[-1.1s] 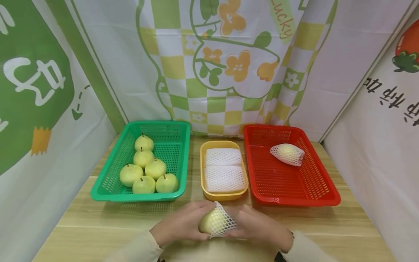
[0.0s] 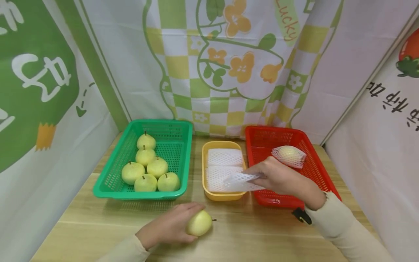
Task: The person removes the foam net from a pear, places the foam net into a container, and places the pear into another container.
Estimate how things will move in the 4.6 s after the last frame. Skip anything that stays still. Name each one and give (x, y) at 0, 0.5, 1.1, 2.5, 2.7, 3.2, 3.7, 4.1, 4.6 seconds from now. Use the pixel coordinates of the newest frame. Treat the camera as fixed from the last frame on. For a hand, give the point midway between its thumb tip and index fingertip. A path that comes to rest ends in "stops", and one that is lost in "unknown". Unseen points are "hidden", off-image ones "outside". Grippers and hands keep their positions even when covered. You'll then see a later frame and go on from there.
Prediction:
yellow-green pear: (200, 223) (200, 223) (200, 223) (200, 222) (200, 223) (200, 222) (200, 223) (199, 203) (176, 148)
white foam net: (243, 181) (224, 149) (219, 160) (225, 166) stops
left hand: (195, 219) (196, 219) (195, 219) (195, 219) (195, 219) (196, 219) (196, 220) (196, 199) (177, 149)
right hand: (239, 180) (222, 148) (215, 167) (221, 165) (227, 163) (236, 181) (236, 186) (236, 186) unknown

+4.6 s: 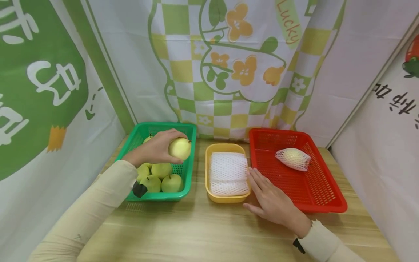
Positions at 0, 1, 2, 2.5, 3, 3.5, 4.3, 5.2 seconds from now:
yellow-green pear: (180, 149) (179, 160) stops
yellow-green pear: (292, 157) (292, 157) (292, 157) (292, 157) (292, 157) (290, 156) (288, 155) (271, 137)
white foam net: (293, 159) (293, 159) (293, 159) (293, 159) (293, 159) (289, 157) (283, 155) (266, 137)
left hand: (181, 151) (178, 159) (181, 159) (190, 185) (189, 188) stops

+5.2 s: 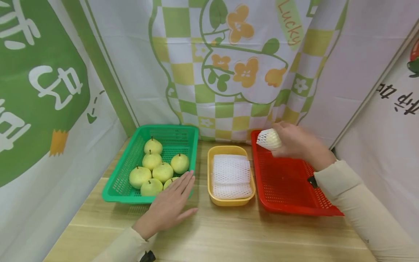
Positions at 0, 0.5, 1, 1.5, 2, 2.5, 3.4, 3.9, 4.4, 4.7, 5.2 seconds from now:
yellow-green pear: (274, 139) (242, 190) (225, 223) (229, 223) (231, 221) (231, 220) (229, 221) (222, 226) (216, 227) (211, 227) (201, 225)
white foam net: (268, 139) (237, 190) (221, 224) (226, 224) (229, 222) (232, 219) (230, 221) (229, 225) (228, 226) (224, 227) (236, 226)
left hand: (191, 192) (191, 191) (191, 192) (194, 200) (201, 224) (217, 216) (221, 219) (214, 228) (211, 228) (209, 228) (197, 223)
right hand: (264, 141) (234, 188) (220, 224) (225, 221) (230, 219) (228, 218) (226, 220) (230, 226) (221, 224) (220, 229) (234, 226)

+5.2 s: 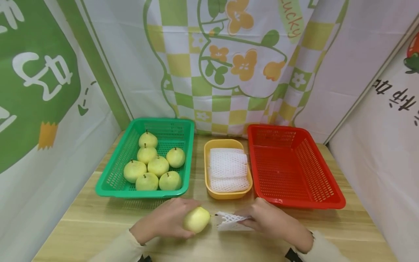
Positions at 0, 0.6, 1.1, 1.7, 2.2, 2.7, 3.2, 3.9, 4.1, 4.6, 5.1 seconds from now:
yellow-green pear: (197, 220) (197, 221) (196, 221) (196, 222) (196, 221) (196, 220) (196, 221) (197, 220) (197, 220) (198, 220) (178, 162)
white foam net: (233, 221) (241, 170) (227, 139) (221, 148) (221, 153) (225, 148) stops
left hand: (193, 218) (191, 219) (191, 218) (191, 218) (191, 218) (191, 218) (191, 218) (191, 218) (192, 219) (193, 218) (179, 162)
right hand: (230, 220) (240, 169) (227, 140) (220, 149) (217, 158) (222, 144) (236, 148) (240, 181) (239, 184) (240, 185) unknown

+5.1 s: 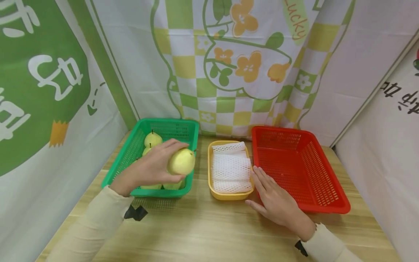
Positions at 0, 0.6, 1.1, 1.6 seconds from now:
yellow-green pear: (182, 162) (169, 137) (169, 142) (169, 147)
left hand: (183, 161) (167, 136) (168, 140) (168, 145)

